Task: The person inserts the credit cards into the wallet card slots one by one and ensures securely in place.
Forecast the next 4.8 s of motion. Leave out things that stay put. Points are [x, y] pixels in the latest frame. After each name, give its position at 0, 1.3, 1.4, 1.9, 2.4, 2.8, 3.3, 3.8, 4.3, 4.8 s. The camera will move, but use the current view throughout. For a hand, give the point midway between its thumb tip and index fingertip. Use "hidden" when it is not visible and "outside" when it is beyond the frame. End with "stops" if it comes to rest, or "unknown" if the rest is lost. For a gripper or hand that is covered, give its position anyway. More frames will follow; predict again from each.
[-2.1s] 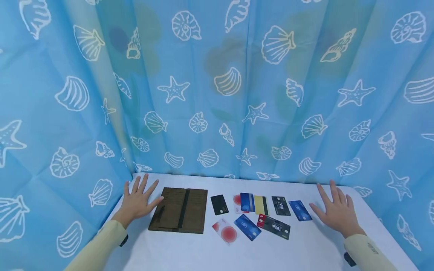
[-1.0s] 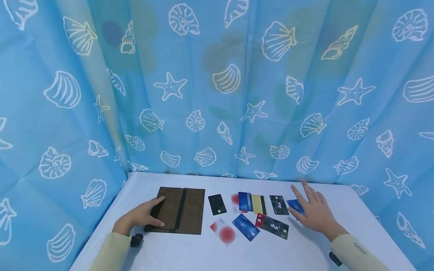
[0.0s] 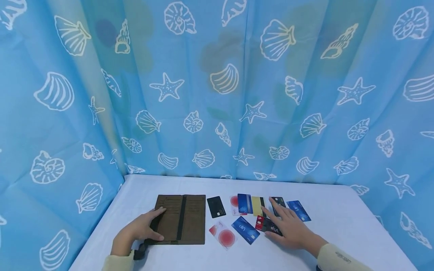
dark gray VIP card: [271, 229] [281, 228] [280, 227] [263, 201] [249, 192] [245, 191] [235, 184] [222, 178] [209, 179] [196, 182]
right hand: [264, 216] [272, 214] [272, 212] [264, 194] [252, 183] [247, 183] [239, 177] [228, 171] [215, 172] [202, 175]

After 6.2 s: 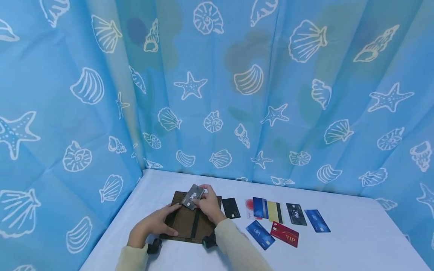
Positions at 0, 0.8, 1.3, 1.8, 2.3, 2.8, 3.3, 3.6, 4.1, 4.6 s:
dark gray VIP card: [193, 196] [193, 199] [193, 198] [190, 201] [189, 202] [188, 204] [188, 205] [187, 206] [186, 208] [187, 210]
right hand: [200, 190] [199, 192] [200, 192] [197, 194] [195, 196] [195, 198] [195, 201] [195, 203] [193, 205] [192, 209]

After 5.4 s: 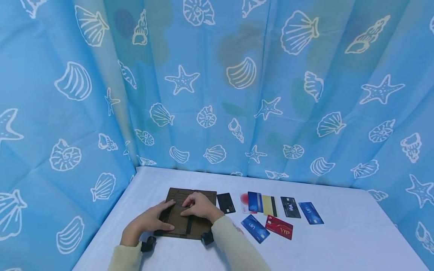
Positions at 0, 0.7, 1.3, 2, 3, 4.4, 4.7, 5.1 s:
right hand: [187, 208] [187, 207] [188, 199] [205, 189] [222, 192] [225, 199] stops

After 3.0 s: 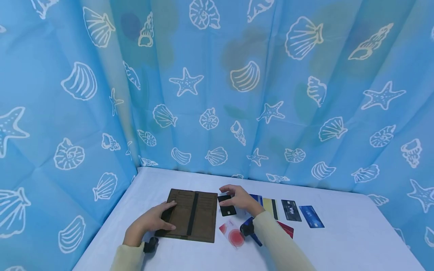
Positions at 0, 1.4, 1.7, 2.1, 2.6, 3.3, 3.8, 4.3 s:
plain black card: [227, 205] [227, 207] [227, 207] [227, 209] [228, 209] [229, 199] [230, 199] [233, 193]
right hand: [223, 194] [226, 201] [226, 202] [226, 202] [227, 201] [228, 192] [231, 189] [236, 181]

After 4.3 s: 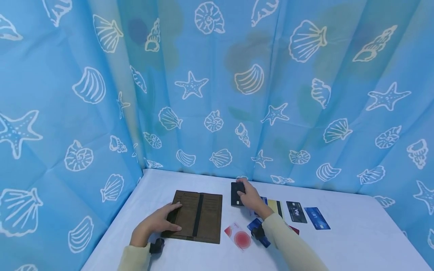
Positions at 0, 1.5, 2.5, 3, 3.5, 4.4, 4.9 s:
plain black card: [238, 194] [220, 182] [205, 187] [197, 193] [195, 195] [192, 195] [190, 196]
right hand: [240, 183] [224, 177] [209, 181] [200, 185] [199, 188] [197, 189] [196, 190]

